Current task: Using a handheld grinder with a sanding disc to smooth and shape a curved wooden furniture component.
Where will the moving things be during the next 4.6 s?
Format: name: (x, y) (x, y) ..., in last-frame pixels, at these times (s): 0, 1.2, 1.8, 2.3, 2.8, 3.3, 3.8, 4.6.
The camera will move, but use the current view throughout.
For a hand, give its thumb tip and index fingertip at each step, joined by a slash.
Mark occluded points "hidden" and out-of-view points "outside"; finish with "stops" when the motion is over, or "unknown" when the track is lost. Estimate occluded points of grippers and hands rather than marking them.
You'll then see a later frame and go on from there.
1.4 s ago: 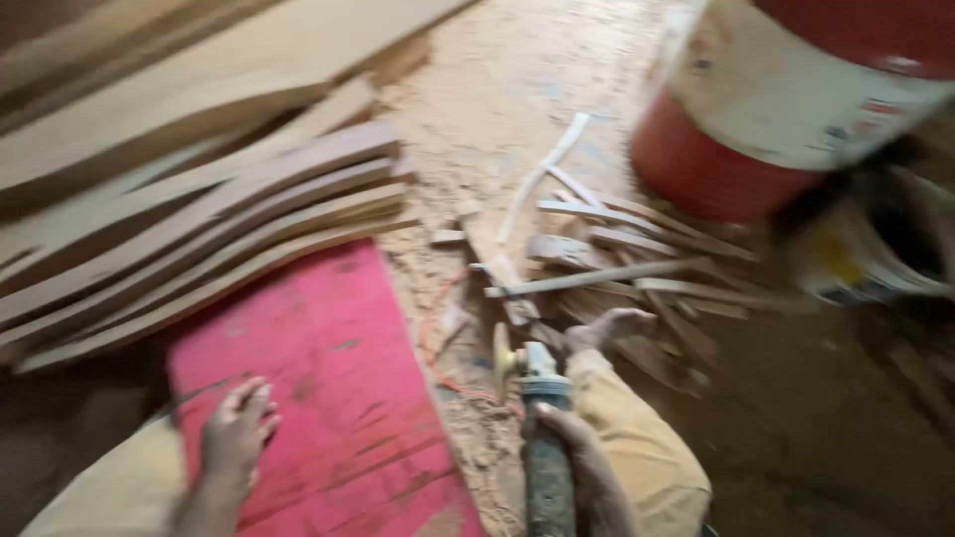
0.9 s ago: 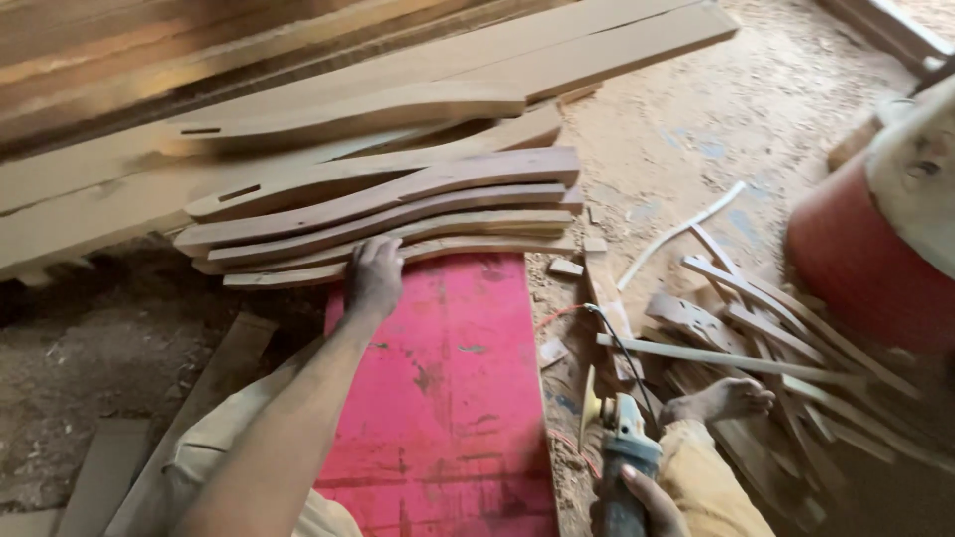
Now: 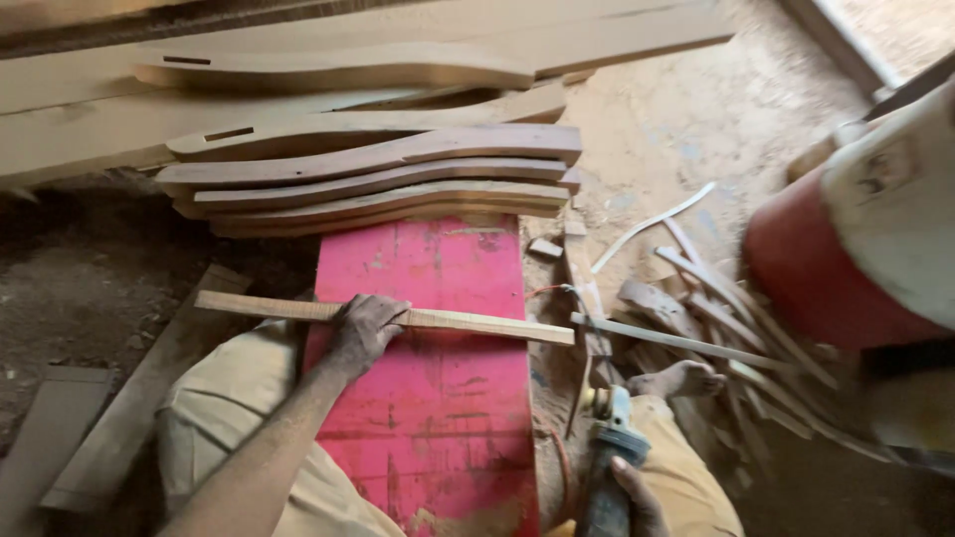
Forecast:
handheld angle grinder with yellow sanding disc: (613, 459) (534, 398) (447, 381) (509, 376) (563, 374) (522, 367) (570, 374) (621, 393)
thin curved wooden slat: (388, 315) (412, 325) (409, 329) (404, 331) (405, 333) (397, 339) (395, 345) (397, 351)
left hand: (401, 327)/(407, 303) (336, 345)/(351, 321) (333, 349)/(350, 330) (330, 353)/(346, 333) (324, 360)/(344, 335) (320, 367)/(342, 339) (320, 371)/(340, 344) (316, 381)/(337, 350)
right hand: (617, 466)/(595, 460) (506, 407)/(546, 401) (420, 404)/(465, 375) (481, 385)/(529, 371) (533, 380)/(579, 379) (497, 377)/(539, 365) (544, 382)/(589, 380) (597, 388)/(638, 398)

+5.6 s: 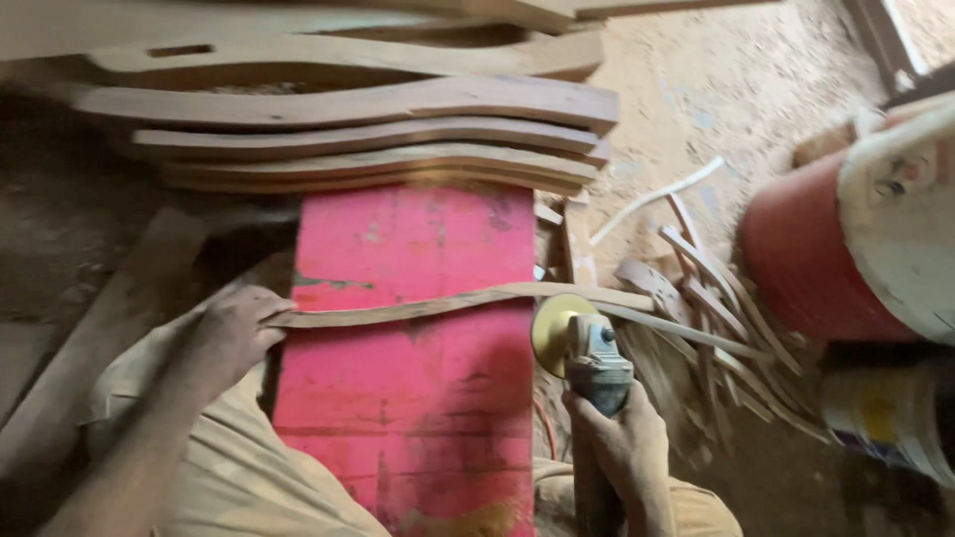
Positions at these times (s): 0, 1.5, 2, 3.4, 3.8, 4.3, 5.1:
handheld angle grinder with yellow sanding disc: (598, 391) (467, 376) (536, 379) (290, 392) (330, 391) (412, 384) (554, 363)
thin curved wooden slat: (425, 307) (427, 306) (438, 299) (399, 315) (409, 314) (422, 306) (448, 304)
left hand: (282, 338)/(291, 303) (256, 337)/(268, 313) (261, 327)/(259, 303) (255, 333)/(268, 313) (259, 332)/(269, 311) stops
right hand: (575, 393)/(607, 387) (436, 403)/(484, 374) (507, 387)/(546, 381) (251, 425)/(320, 378) (290, 424)/(359, 385) (372, 405)/(436, 390) (523, 364)/(558, 369)

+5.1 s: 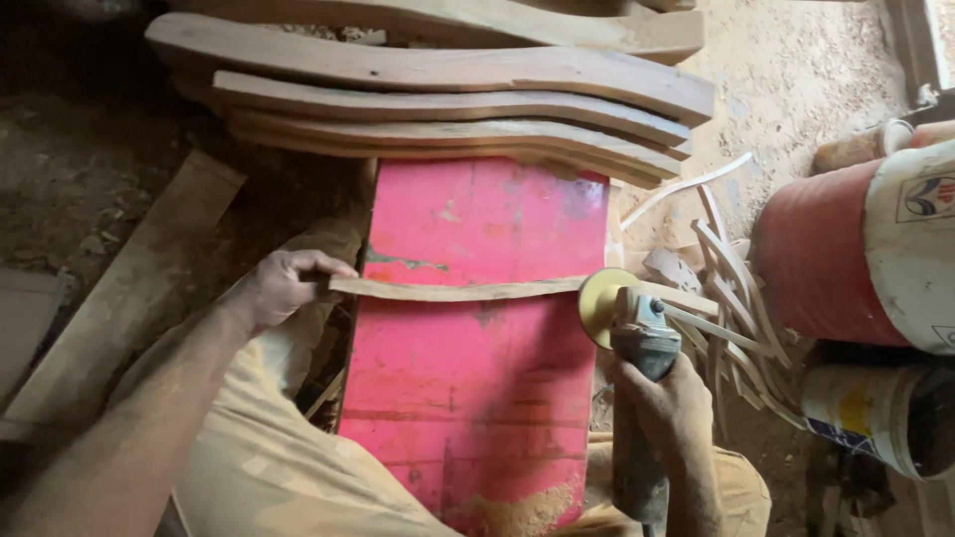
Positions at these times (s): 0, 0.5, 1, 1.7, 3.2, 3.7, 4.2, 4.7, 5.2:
handheld angle grinder with yellow sanding disc: (645, 362) (723, 380) (624, 389) (477, 330) (558, 335) (613, 344) (474, 317) (617, 338) (682, 374)
thin curved wooden slat: (525, 289) (518, 281) (516, 246) (506, 264) (525, 262) (524, 261) (522, 257) (518, 257) (443, 258)
left hand: (337, 293)/(350, 279) (335, 283)/(340, 271) (329, 240)/(327, 232) (336, 275)/(331, 250) (338, 270)/(339, 248) (333, 271)/(337, 246) (328, 270)/(331, 246) (324, 271)/(328, 246) (252, 246)/(238, 203)
right hand: (617, 361)/(642, 367) (698, 372)/(712, 374) (599, 393)/(623, 377) (442, 354)/(496, 318) (523, 347)/(571, 329) (593, 346)/(623, 344) (438, 349)/(484, 318) (589, 343)/(625, 340) (662, 375)/(684, 371)

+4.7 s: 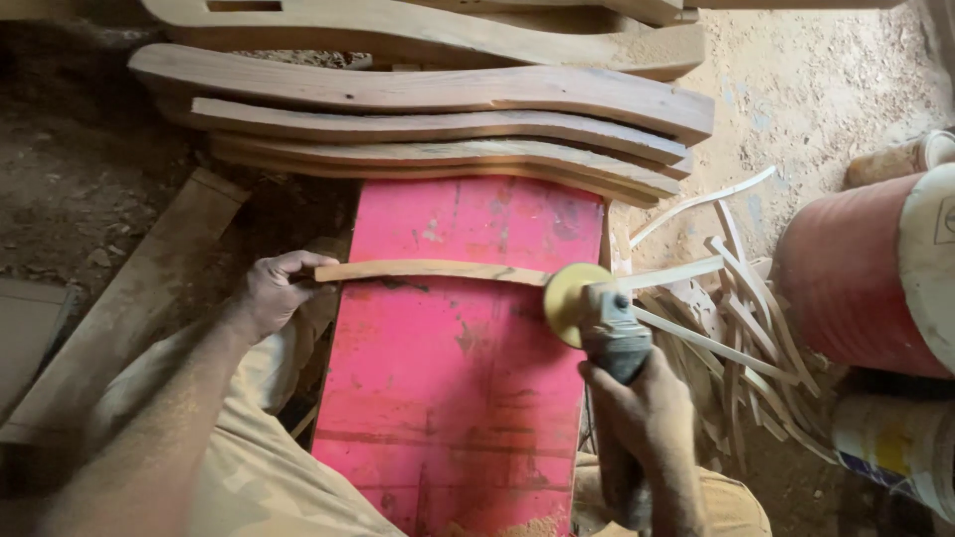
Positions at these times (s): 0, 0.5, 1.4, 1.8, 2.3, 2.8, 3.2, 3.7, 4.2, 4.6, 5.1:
handheld angle grinder with yellow sanding disc: (618, 362) (689, 403) (569, 371) (651, 384) (723, 396) (581, 416) (537, 398) (684, 393) (688, 444) (648, 476) (608, 392)
thin curved wooden slat: (522, 276) (447, 277) (427, 266) (421, 271) (396, 282) (376, 302) (362, 327) (380, 341) (437, 337) (397, 335) (385, 362)
left hand: (329, 289)/(334, 264) (259, 265)/(249, 224) (344, 237)/(316, 227) (342, 240)/(317, 229) (316, 250)/(292, 238) (210, 283)/(223, 278) (177, 319)/(218, 342) (212, 325)/(240, 339) (442, 355)/(416, 268) (370, 361)/(364, 333) (358, 390)/(349, 359)
right hand: (588, 367)/(628, 364) (667, 403)/(693, 400) (535, 388)/(578, 366) (625, 386)/(663, 388) (695, 394)/(708, 396) (560, 436)/(578, 399) (507, 417)/(545, 391) (656, 388)/(687, 375) (687, 448)/(668, 443) (632, 483)/(632, 459) (586, 402)/(624, 390)

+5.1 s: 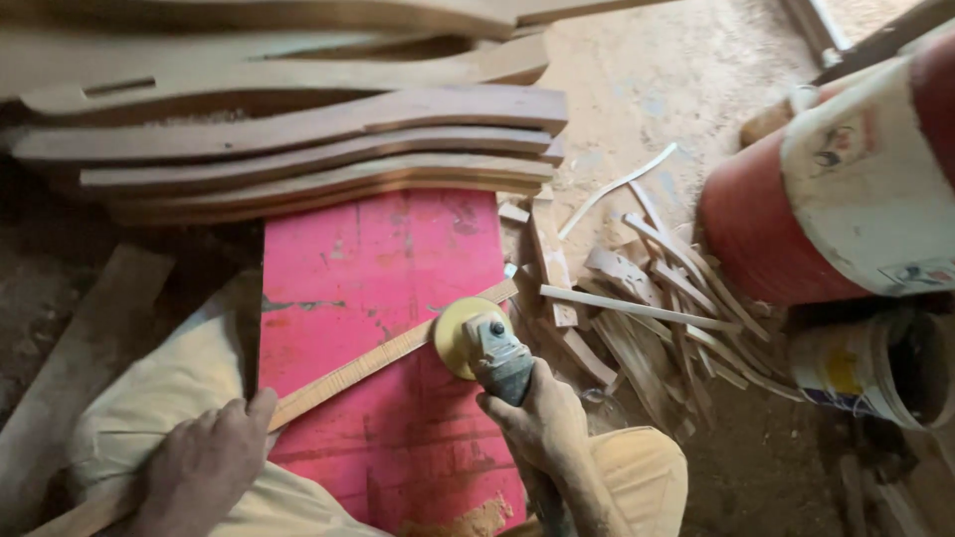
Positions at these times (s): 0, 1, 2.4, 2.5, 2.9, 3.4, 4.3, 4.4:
handheld angle grinder with yellow sanding disc: (509, 383) (524, 370) (573, 367) (579, 362) (510, 385) (553, 365) (472, 402) (432, 424)
thin curved wooden slat: (298, 403) (291, 412) (271, 401) (277, 399) (281, 404) (276, 403) (289, 401) (291, 399)
left hand: (273, 436)/(260, 408) (266, 444)/(251, 416) (261, 433)/(240, 405) (238, 434)/(236, 413) (234, 415)/(231, 415) stops
right hand: (486, 398)/(526, 378) (501, 388)/(539, 364) (548, 377)/(585, 370) (551, 368)/(586, 362) (489, 402)/(531, 375) (535, 377)/(572, 360) (453, 426)/(481, 390) (412, 449)/(434, 414)

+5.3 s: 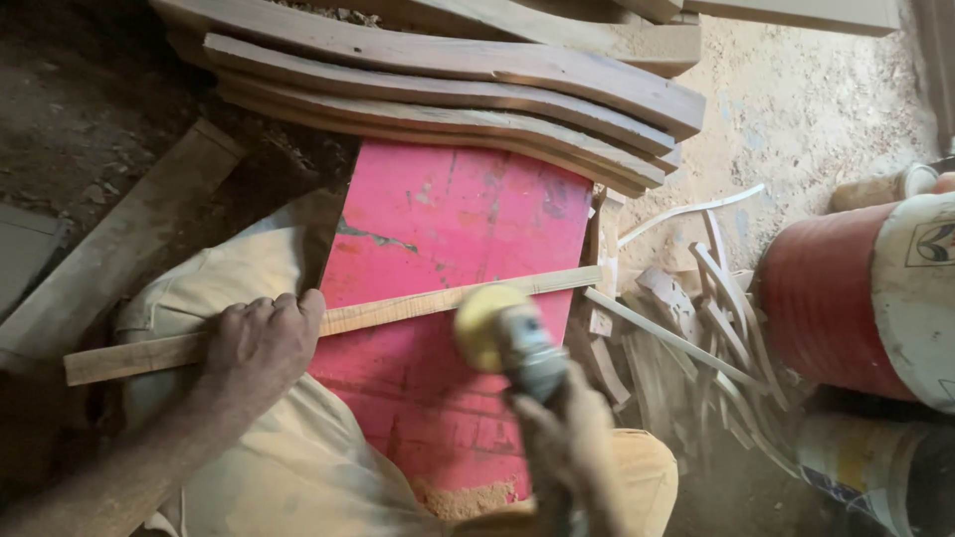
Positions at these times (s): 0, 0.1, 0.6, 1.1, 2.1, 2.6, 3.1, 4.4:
handheld angle grinder with yellow sanding disc: (539, 380) (490, 388) (588, 375) (576, 395) (533, 375) (568, 359) (561, 372) (663, 363)
thin curved wooden slat: (343, 319) (343, 319) (344, 318) (369, 311) stops
left hand: (298, 314)/(297, 317) (296, 315)/(295, 316) (304, 310)/(302, 314) (297, 355)/(283, 310) (268, 327)/(268, 325) (269, 332)/(265, 328) (262, 327)/(263, 326) (265, 342)/(261, 332)
right hand: (515, 399)/(539, 377) (459, 411)/(480, 378) (559, 386)/(604, 376) (547, 399)/(564, 380) (506, 385)/(540, 367) (533, 365)/(576, 351) (532, 378)/(568, 363) (642, 358)/(667, 352)

